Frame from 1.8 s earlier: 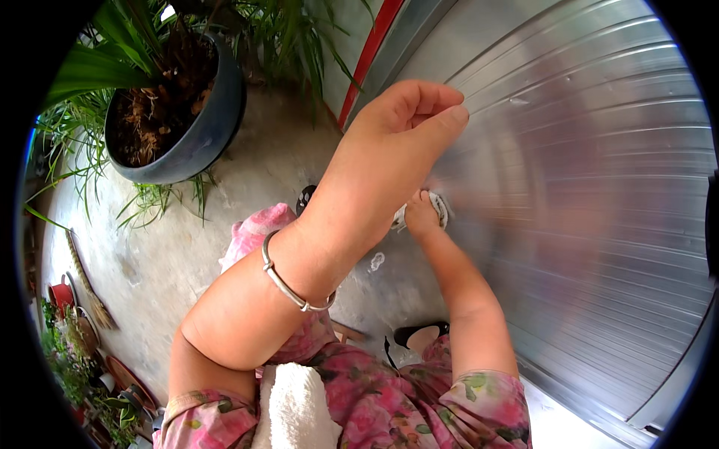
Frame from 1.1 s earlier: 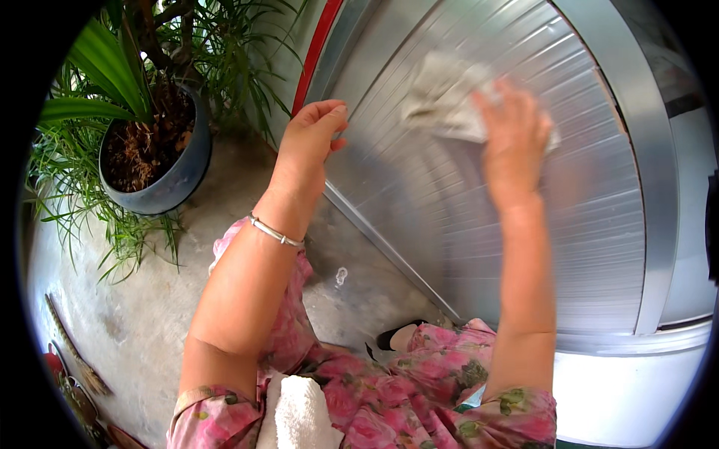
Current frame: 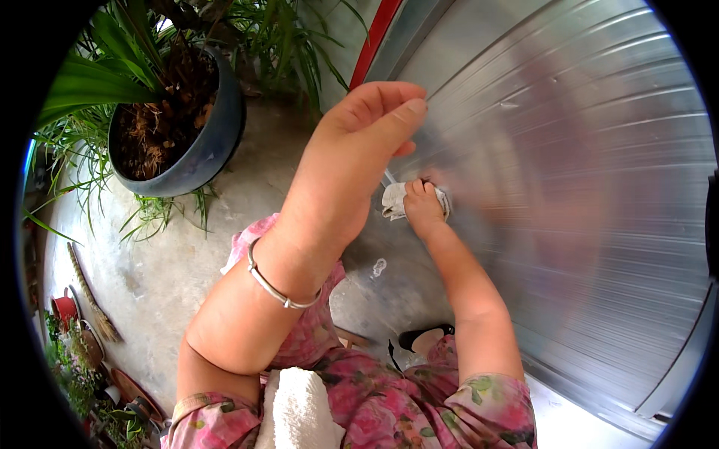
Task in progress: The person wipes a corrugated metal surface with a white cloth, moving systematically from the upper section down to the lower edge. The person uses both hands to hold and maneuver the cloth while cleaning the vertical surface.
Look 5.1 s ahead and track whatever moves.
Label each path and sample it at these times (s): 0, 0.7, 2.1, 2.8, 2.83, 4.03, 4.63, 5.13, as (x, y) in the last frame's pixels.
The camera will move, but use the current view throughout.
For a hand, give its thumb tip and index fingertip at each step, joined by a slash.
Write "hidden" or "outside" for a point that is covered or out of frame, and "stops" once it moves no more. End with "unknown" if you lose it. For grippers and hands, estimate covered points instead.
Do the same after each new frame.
white cleaning cloth: (411, 201) (516, 164) (447, 203) (665, 69) (646, 50) (467, 153) (676, 81) (491, 54)
left hand: (412, 101)/(419, 97) (419, 98)/(425, 96) (433, 107)/(437, 102) (430, 117)/(432, 114) (430, 117)/(432, 114) (410, 90)/(418, 88) unknown
right hand: (412, 206)/(411, 199) (541, 196)/(534, 162) (455, 210)/(453, 198) unknown

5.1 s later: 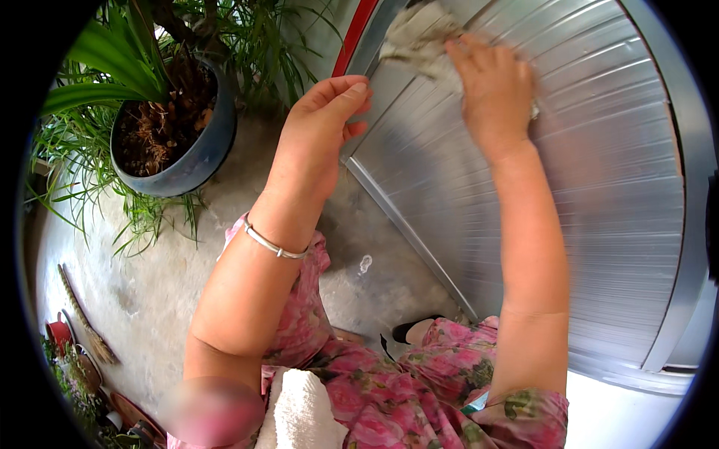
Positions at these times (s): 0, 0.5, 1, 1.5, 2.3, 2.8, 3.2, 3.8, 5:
white cleaning cloth: (444, 53) (372, 162) (374, 195) (424, 210) (408, 198) (392, 210) (445, 176) (410, 172) (429, 193)
left hand: (358, 85)/(368, 84) (354, 92)/(365, 87) (329, 91)/(343, 87) (362, 89)/(371, 88) (411, 109)/(411, 110) (406, 110)/(410, 109) (412, 104)/(414, 107) (393, 100)/(398, 102) (387, 94)/(395, 95)
right hand: (471, 77)/(452, 49) (370, 165)/(368, 159) (376, 202)/(373, 195) (432, 216)/(428, 203) (411, 201)/(411, 194) (392, 215)/(389, 208) (463, 190)/(454, 171) (419, 177)/(416, 167) (441, 201)/(438, 190)

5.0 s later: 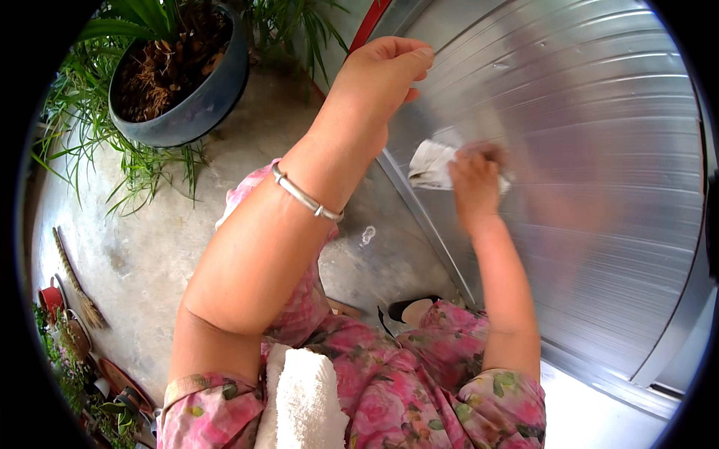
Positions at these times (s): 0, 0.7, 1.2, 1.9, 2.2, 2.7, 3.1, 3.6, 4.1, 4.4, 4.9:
white cleaning cloth: (447, 167) (424, 168) (399, 186) (521, 140) (509, 131) (407, 166) (405, 171) (607, 139) (450, 159) (414, 182) (427, 222)
left hand: (428, 50)/(433, 54) (441, 60)/(441, 65) stops
right hand: (459, 178)/(456, 166) (428, 174)/(427, 168) (400, 191)/(397, 185) (543, 182)/(537, 149) (528, 166)/(522, 132) (405, 171)/(402, 163) (410, 178)/(407, 170) (612, 193)/(623, 149) (461, 168)/(460, 155) (414, 186)/(415, 181) (432, 225)/(428, 219)

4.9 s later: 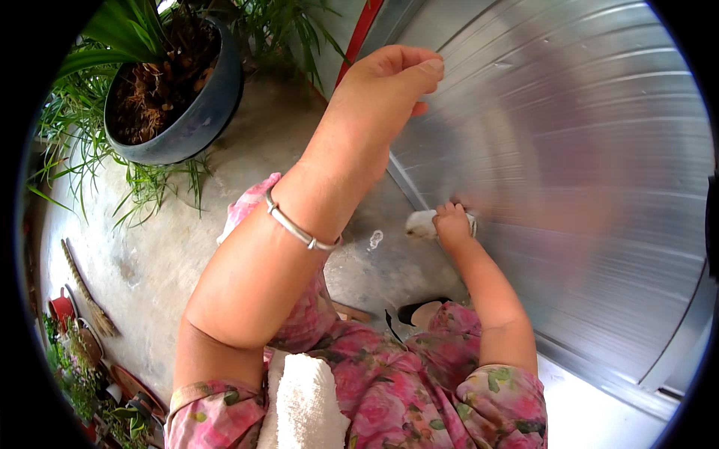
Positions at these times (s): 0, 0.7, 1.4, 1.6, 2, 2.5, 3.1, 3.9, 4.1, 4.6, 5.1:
white cleaning cloth: (436, 224) (508, 240) (500, 246) (493, 257) (495, 171) hidden (484, 66) (387, 163) (399, 148) (533, 27) (401, 116)
left hand: (435, 64)/(439, 67) (496, 242)/(490, 224) (509, 265)/(514, 243) (511, 282)/(517, 249) (522, 146)/(514, 147) unknown
right hand: (441, 227)/(437, 221) (520, 247)/(506, 227) (510, 251)/(497, 228) (506, 254)/(488, 230) (557, 242)/(542, 238) (603, 258)/(592, 251) (602, 287)/(596, 281) (568, 280)/(563, 275) (566, 272)/(562, 265) (575, 265)/(568, 259) (558, 282)/(557, 275)

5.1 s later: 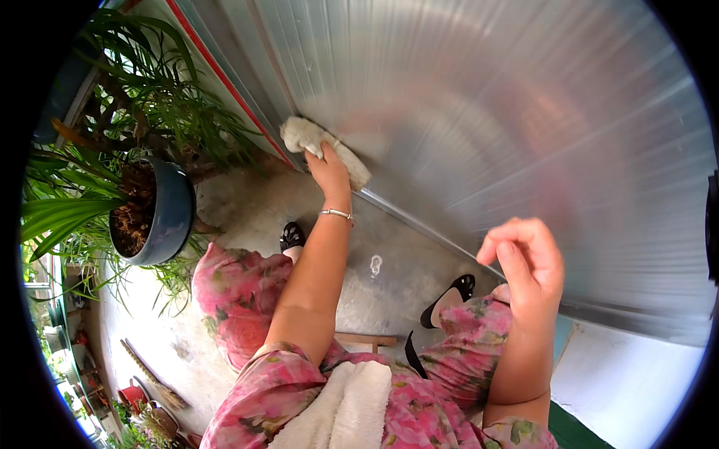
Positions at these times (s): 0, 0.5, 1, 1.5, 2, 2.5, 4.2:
white cleaning cloth: (325, 149) (347, 192) (365, 187) (343, 10) (348, 145) (364, 199) (359, 178)
left hand: (324, 142)/(314, 140) (346, 183)/(345, 183) (361, 178)/(358, 175) (351, 6)/outside (351, 141)/(330, 134) (362, 192)/(358, 192) (365, 175)/(357, 169)
right hand: (499, 244)/(495, 236) (484, 262)/(486, 256) (483, 243)/(480, 237) (509, 224)/(501, 220) (501, 248)/(497, 241) (489, 263)/(491, 256) (477, 253)/(477, 245)

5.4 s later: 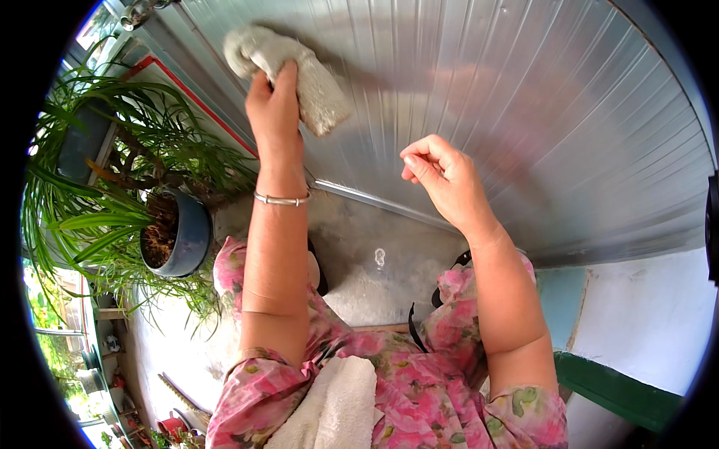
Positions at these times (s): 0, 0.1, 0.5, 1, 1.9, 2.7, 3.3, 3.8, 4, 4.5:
white cleaning cloth: (289, 74) (284, 69) (328, 156) (360, 208) (282, 98) (340, 190) (361, 205) (291, 113) (253, 54) (305, 164)
left hand: (288, 62)/(294, 61) (291, 63)/(290, 68) (333, 153)/(331, 154) (360, 201)/(357, 201) (272, 84)/(267, 80) (343, 183)/(332, 180) (360, 196)/(361, 195) (283, 99)/(273, 96) (247, 38)/(234, 35) (308, 155)/(292, 151)
right hand: (409, 157)/(407, 160) (405, 158)/(404, 160) (399, 173)/(400, 170) (409, 192)/(408, 184) (412, 164)/(412, 166) (407, 179)/(407, 177) (414, 182)/(416, 178) (412, 165)/(415, 168) (416, 162)/(417, 165) (399, 177)/(402, 174)

